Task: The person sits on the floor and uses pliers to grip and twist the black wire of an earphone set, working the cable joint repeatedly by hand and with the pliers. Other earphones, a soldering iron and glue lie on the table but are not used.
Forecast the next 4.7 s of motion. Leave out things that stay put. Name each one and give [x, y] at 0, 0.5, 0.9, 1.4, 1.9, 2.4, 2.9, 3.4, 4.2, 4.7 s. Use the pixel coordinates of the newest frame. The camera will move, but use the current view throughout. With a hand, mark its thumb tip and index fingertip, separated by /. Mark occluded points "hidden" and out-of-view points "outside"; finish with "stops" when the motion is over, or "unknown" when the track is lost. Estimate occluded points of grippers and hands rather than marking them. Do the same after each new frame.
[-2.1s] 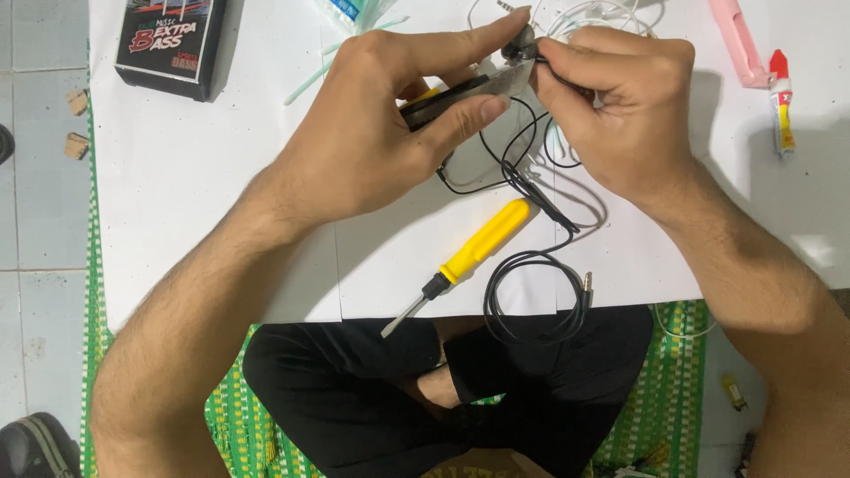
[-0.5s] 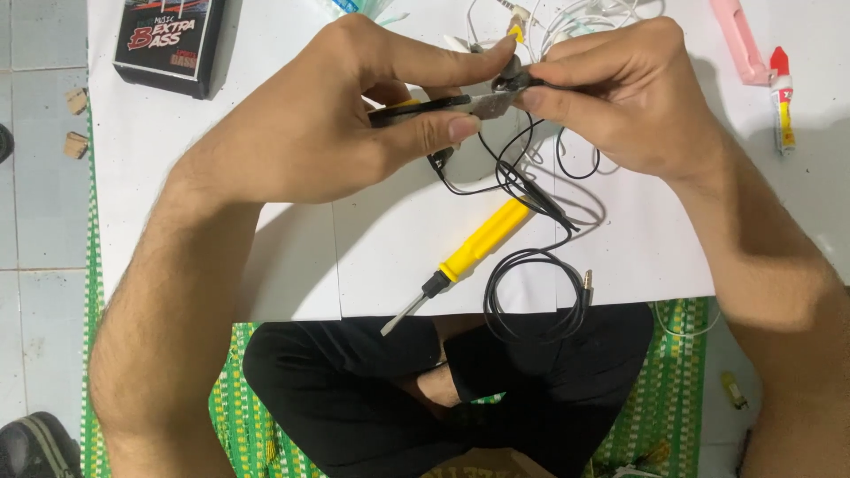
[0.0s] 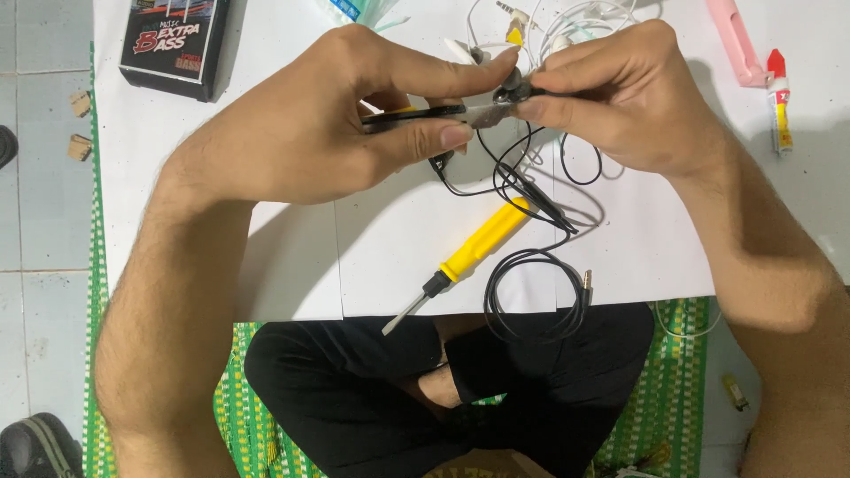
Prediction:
yellow and black utility knife: [398, 118] [403, 113] [403, 105] [404, 98] [398, 98] [403, 99] [406, 99] [406, 104] [410, 98] [415, 93]
black wired earphones: [517, 183] [519, 180] [532, 176] [534, 176] [525, 172] [525, 173] [527, 170] stops
left hand: [464, 147]/[506, 87] [463, 149]/[518, 66] [462, 142]/[517, 71] [458, 138]/[525, 65] [455, 134]/[517, 61] [466, 134]/[514, 56] [468, 133]/[515, 57] [468, 134]/[514, 62] [479, 119]/[519, 56] [483, 109]/[520, 54]
right hand: [532, 116]/[522, 95] [538, 111]/[530, 91] [544, 114]/[535, 97] [548, 116]/[540, 100] [542, 110]/[528, 89] [543, 106]/[530, 80] [543, 106]/[531, 85] [545, 106]/[533, 88] [544, 103]/[532, 75] [541, 101]/[524, 71]

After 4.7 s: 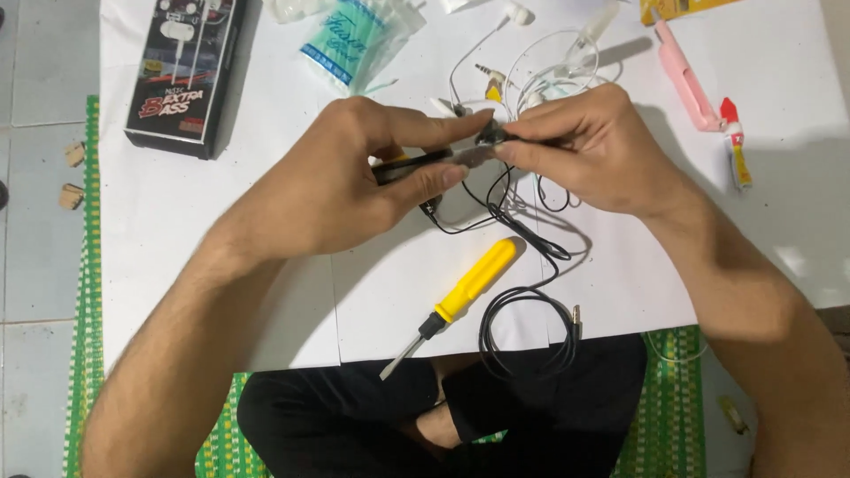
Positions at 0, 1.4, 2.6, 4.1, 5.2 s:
left hand: [459, 177]/[488, 132] [470, 173]/[487, 109] [469, 166]/[491, 105] [464, 188]/[494, 127] [463, 176]/[480, 142]
right hand: [512, 162]/[495, 138] [509, 145]/[494, 135] [511, 141]/[498, 124] [512, 158]/[497, 129] [500, 174]/[483, 141]

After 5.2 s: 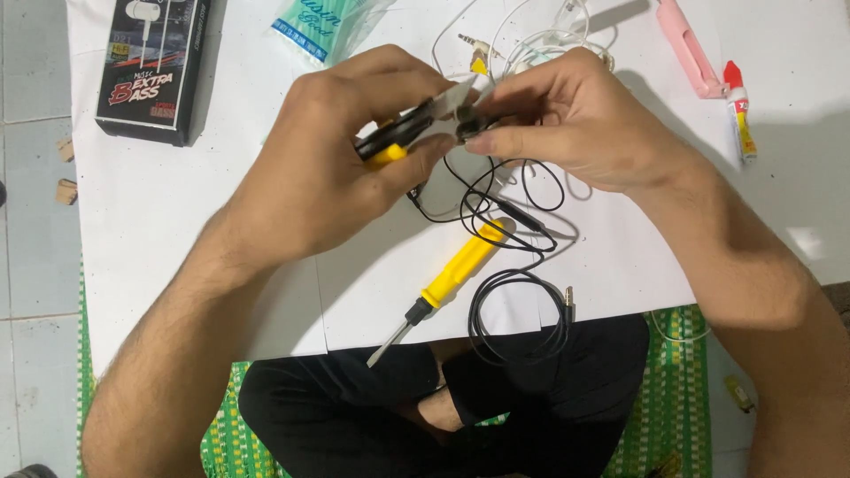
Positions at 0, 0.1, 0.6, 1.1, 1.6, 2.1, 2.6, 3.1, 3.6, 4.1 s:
left hand: [440, 154]/[456, 115] [448, 150]/[451, 120] [443, 138]/[438, 112] [452, 133]/[446, 73] [448, 136]/[454, 30] [441, 152]/[465, 51] [432, 152]/[466, 54] [425, 159]/[470, 65] [423, 161]/[470, 73] [424, 150]/[468, 72]
right hand: [485, 152]/[466, 116] [486, 159]/[470, 131] [480, 160]/[466, 130] [483, 151]/[472, 128] [496, 116]/[481, 80] [501, 111]/[486, 76] [494, 113]/[483, 82] [497, 119]/[488, 85] [498, 122]/[486, 85] [485, 116]/[479, 88]

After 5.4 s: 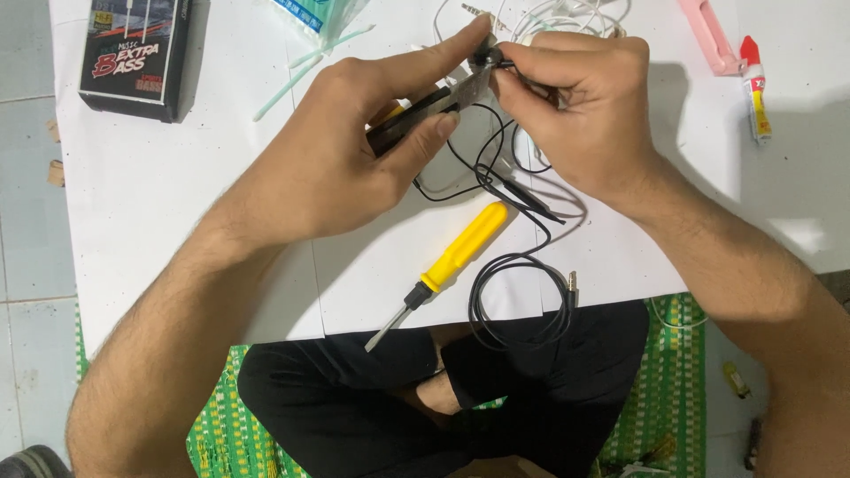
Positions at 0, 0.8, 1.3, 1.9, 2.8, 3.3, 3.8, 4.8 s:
left hand: [450, 125]/[483, 29] [449, 116]/[471, 32] [443, 125]/[482, 39] [443, 144]/[497, 52] [439, 142]/[486, 59] [446, 137]/[481, 65] [454, 132]/[488, 55] [456, 136]/[483, 53]
right hand: [498, 79]/[486, 62] [491, 91]/[479, 64] [502, 96]/[492, 64] [513, 103]/[505, 69] [498, 99]/[487, 80] [493, 93]/[488, 82] [497, 89]/[484, 75] [496, 89]/[475, 69]

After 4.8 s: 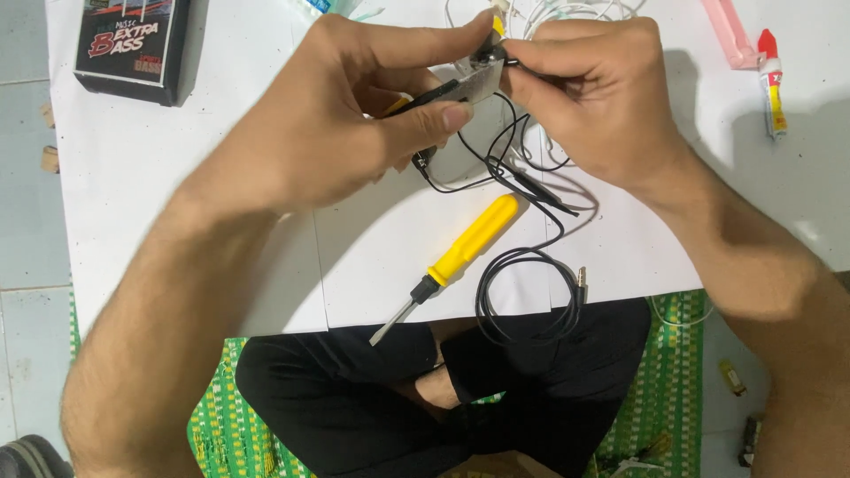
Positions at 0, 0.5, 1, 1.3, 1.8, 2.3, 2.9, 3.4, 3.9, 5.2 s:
yellow and black utility knife: [405, 108] [398, 141] [399, 119] [393, 118] [391, 122] [389, 122] [403, 128] [402, 126] [404, 122] [417, 125]
left hand: [465, 125]/[496, 37] [458, 136]/[489, 61] [453, 137]/[490, 61] [452, 138]/[501, 69] [449, 151]/[505, 56] [448, 148]/[499, 67] [446, 145]/[488, 77] [442, 137]/[477, 73] [445, 132]/[471, 69] [443, 154]/[486, 71]
right hand: [504, 77]/[483, 56] [504, 101]/[489, 87] [512, 102]/[500, 82] [517, 104]/[510, 75] [517, 107]/[507, 80] [521, 110]/[513, 83] [515, 106]/[506, 82] [505, 104]/[491, 86] [493, 100]/[476, 81] [504, 114]/[494, 86]

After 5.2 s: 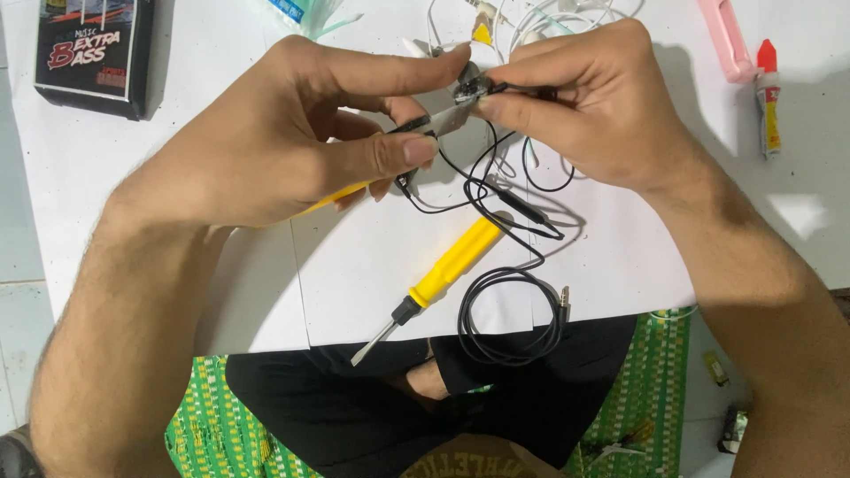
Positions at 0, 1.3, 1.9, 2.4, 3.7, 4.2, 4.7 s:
left hand: [423, 164]/[466, 76] [418, 170]/[463, 90] [420, 173]/[460, 96] [422, 167]/[460, 100] [435, 160]/[465, 95] [445, 152]/[470, 79] [445, 142]/[465, 75]
right hand: [489, 115]/[478, 86] [499, 118]/[487, 83] [497, 122]/[488, 86] [492, 124]/[482, 94] [489, 114]/[471, 96] [490, 102]/[474, 85] [489, 97]/[474, 76]

